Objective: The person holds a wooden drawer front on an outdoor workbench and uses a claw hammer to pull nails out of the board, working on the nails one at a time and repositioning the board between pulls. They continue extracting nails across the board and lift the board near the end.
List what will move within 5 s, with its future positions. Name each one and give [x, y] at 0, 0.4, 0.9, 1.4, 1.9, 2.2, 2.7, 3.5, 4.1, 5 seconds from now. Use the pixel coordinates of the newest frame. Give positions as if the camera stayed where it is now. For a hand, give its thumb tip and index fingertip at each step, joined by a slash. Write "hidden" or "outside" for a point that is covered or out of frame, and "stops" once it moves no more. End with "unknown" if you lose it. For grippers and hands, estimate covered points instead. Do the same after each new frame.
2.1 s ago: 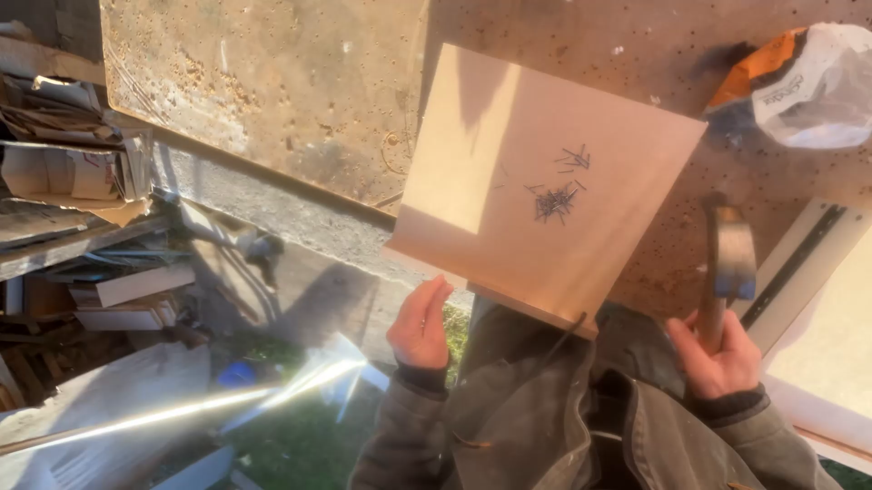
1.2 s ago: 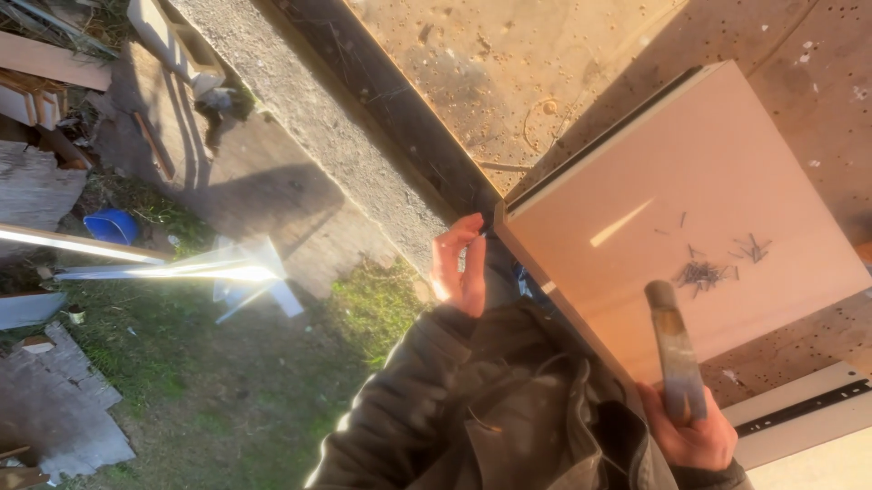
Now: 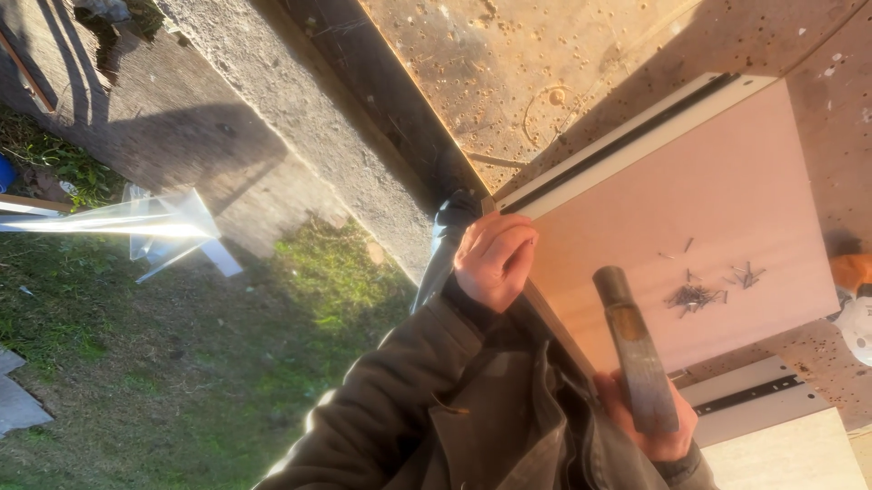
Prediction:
claw hammer: [638, 361] [628, 346] [603, 308] [590, 289] [606, 291] [610, 289] [676, 321] [814, 357] [824, 361] [818, 383]
wooden drawer: [679, 242] [679, 242] [679, 242] [679, 242] [679, 242] [679, 242] [679, 242] [692, 227] [695, 225] [666, 224]
left hand: [527, 240]/[530, 232] [526, 239]/[527, 233] [527, 236]/[525, 228] [528, 239]/[527, 229] [527, 239]/[527, 230] [529, 239]/[527, 232] [526, 237]/[522, 223] [540, 243]/[520, 208] [540, 241]/[526, 212] [541, 336]/[568, 287]
right hand: [600, 380]/[616, 378] [598, 384]/[614, 365] [600, 373]/[626, 333] [593, 360]/[610, 319] [605, 363]/[624, 323] [608, 363]/[625, 327] [639, 376]/[669, 338] [718, 353]/[732, 367] [714, 359]/[733, 370] [791, 353]/[808, 348]

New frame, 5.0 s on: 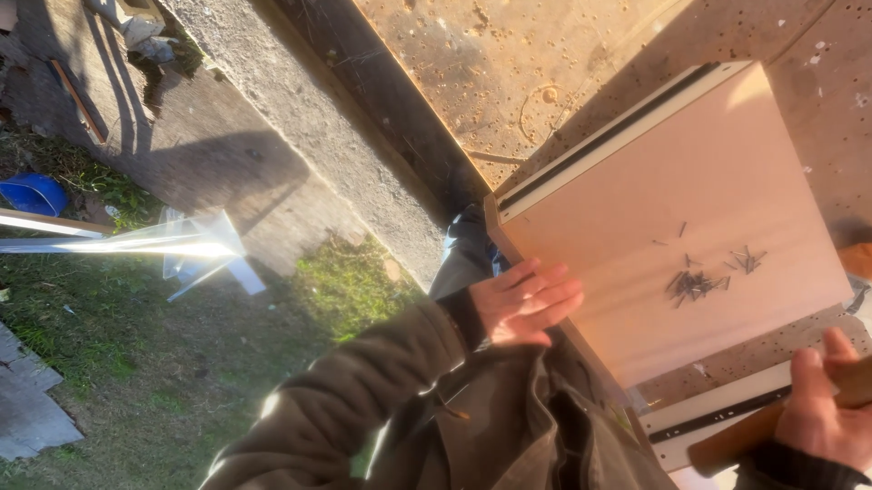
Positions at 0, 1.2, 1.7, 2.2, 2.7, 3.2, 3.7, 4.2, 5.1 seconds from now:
claw hammer: [831, 395] [620, 305] [564, 266] [610, 283] [633, 351] [549, 293] [552, 266] [538, 284] [667, 388]
wooden drawer: [676, 234] [617, 252] stops
left hand: [553, 345]/[579, 295] [547, 307]/[578, 286] [545, 307]/[570, 291] [543, 305]/[577, 288] [535, 310]/[574, 291] [541, 317]/[567, 301] [535, 315]/[562, 299] [517, 289]/[548, 268] [680, 247]/[704, 250]
right hand: [803, 364]/[821, 360] [598, 361]/[619, 325] [559, 325]/[576, 312] [585, 343]/[596, 336] [596, 375]/[605, 347] [559, 348]/[561, 339] [553, 317]/[570, 307] [560, 322]/[579, 311] [637, 423]/[650, 424]

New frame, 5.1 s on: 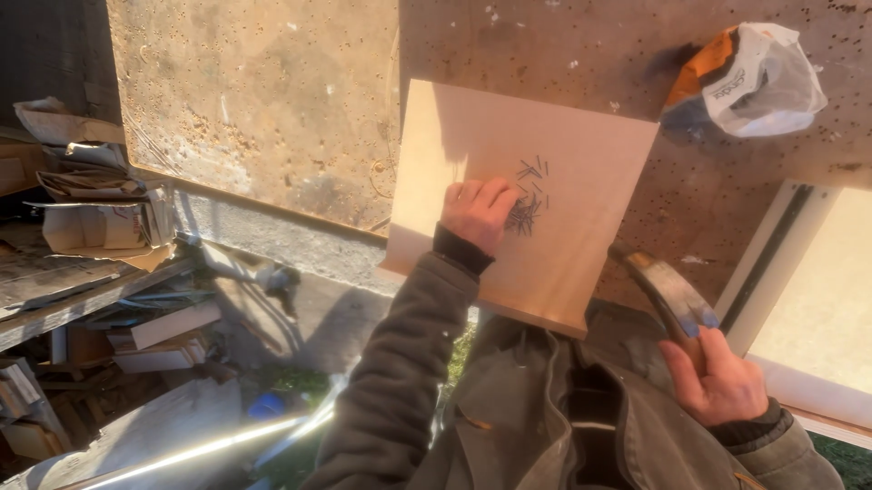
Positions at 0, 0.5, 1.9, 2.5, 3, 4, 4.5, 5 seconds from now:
claw hammer: [670, 297] [672, 290] [669, 389] [600, 391] [577, 370] [632, 344] [644, 374] [614, 396]
small metal nail: hidden hidden [649, 290] [644, 289] [637, 288] [630, 288] [642, 298] [627, 280]
left hand: [501, 204]/[514, 192] [504, 189]/[503, 191] [655, 285]/[681, 290] [657, 285]/[668, 289] [649, 284]/[655, 287] [637, 287]/[644, 286] [647, 292]/[658, 295] [668, 153]/[709, 79]
right hand: [668, 350]/[686, 342] [665, 338]/[687, 336] [635, 407]/[635, 406] [565, 409]/[568, 409] [544, 393]/[575, 391] [600, 375]/[614, 372] [601, 396]/[620, 401] [567, 415]/[582, 421]

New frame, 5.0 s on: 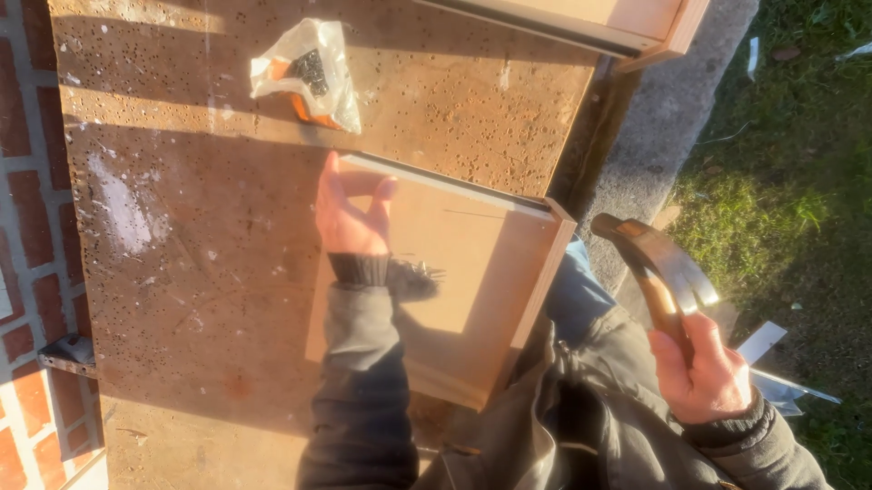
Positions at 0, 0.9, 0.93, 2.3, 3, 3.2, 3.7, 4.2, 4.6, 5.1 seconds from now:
claw hammer: [659, 267] [586, 274] [585, 273] [576, 299] [561, 258] [593, 248] [640, 277] [640, 295] stops
left hand: [394, 180]/[332, 152] [496, 239]/[502, 215] [496, 239]/[502, 214] [487, 238]/[492, 212] [484, 236]/[485, 208] [480, 238]/[478, 207] [415, 320]/[409, 311] [349, 286]/[343, 281] [374, 274]/[373, 272] [412, 289]/[400, 268]
right hand: [658, 335]/[675, 319] [607, 333]/[621, 295] [607, 333]/[619, 300] [586, 344]/[586, 314] [586, 314]/[588, 293] [606, 294]/[618, 288] [620, 326]/[641, 336] [623, 343]/[640, 335] [619, 339]/[635, 329] [625, 334]/[637, 314]

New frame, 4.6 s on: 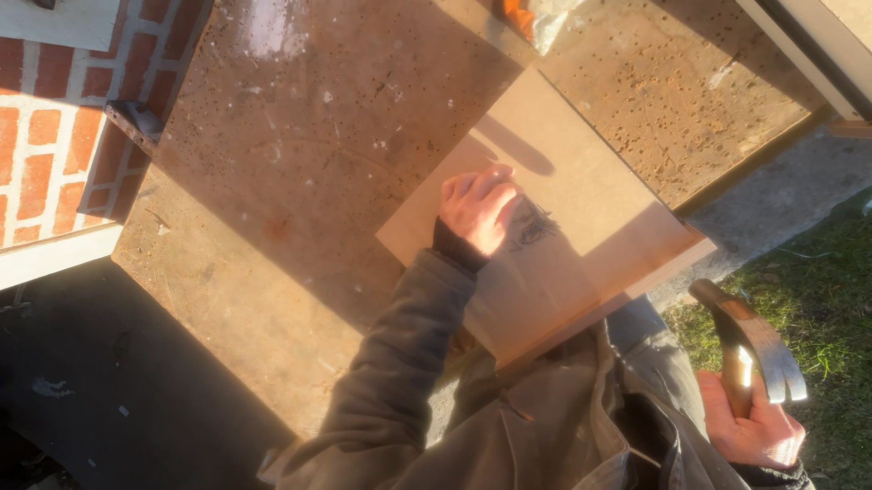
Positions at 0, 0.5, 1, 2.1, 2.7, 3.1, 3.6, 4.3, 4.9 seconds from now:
claw hammer: [749, 340] [747, 339] [745, 337] [741, 332] [733, 301] [742, 341] [660, 354] [641, 295] [634, 294]
small metal nail: hidden hidden hidden [581, 197] [608, 257] [612, 248] [609, 246] stops
left hand: [512, 197]/[515, 194] [536, 231]/[542, 204] [530, 218]/[547, 207] [561, 204]/[584, 190] [590, 256]/[603, 252] [596, 250]/[604, 249] [591, 242]/[601, 241] [591, 243]/[606, 241] [583, 246]/[603, 241]
right hand: [709, 374]/[727, 371] [710, 371]/[730, 359] [712, 372]/[727, 362] [714, 360]/[727, 348] [704, 338]/[718, 324] [707, 369]/[724, 346] [640, 403]/[656, 409] [616, 351]/[652, 324] [614, 346]/[643, 322]

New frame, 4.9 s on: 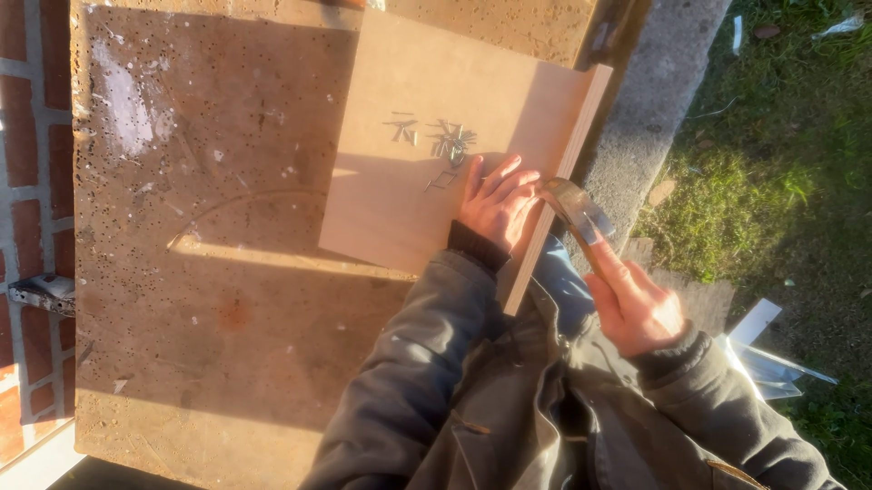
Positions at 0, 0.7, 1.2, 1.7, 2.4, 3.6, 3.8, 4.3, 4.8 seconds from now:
claw hammer: [579, 218] [590, 225] [598, 223] [566, 226] [586, 245] [554, 209] [588, 240] [569, 219] [573, 241]
left hand: [521, 203]/[533, 189] [523, 207]/[530, 197] [509, 191]/[520, 172] [494, 199]/[513, 171] [497, 197]/[513, 170] [497, 199]/[511, 168] [497, 195]/[509, 166] [498, 204]/[509, 175] [489, 201]/[497, 173]
right hand: [591, 274]/[598, 238] [595, 288]/[605, 253] [601, 284]/[614, 248] [583, 281]/[584, 244] [597, 293]/[609, 263] [575, 269]/[573, 239] [594, 287]/[602, 266] [583, 271]/[583, 241] [583, 276]/[582, 256]

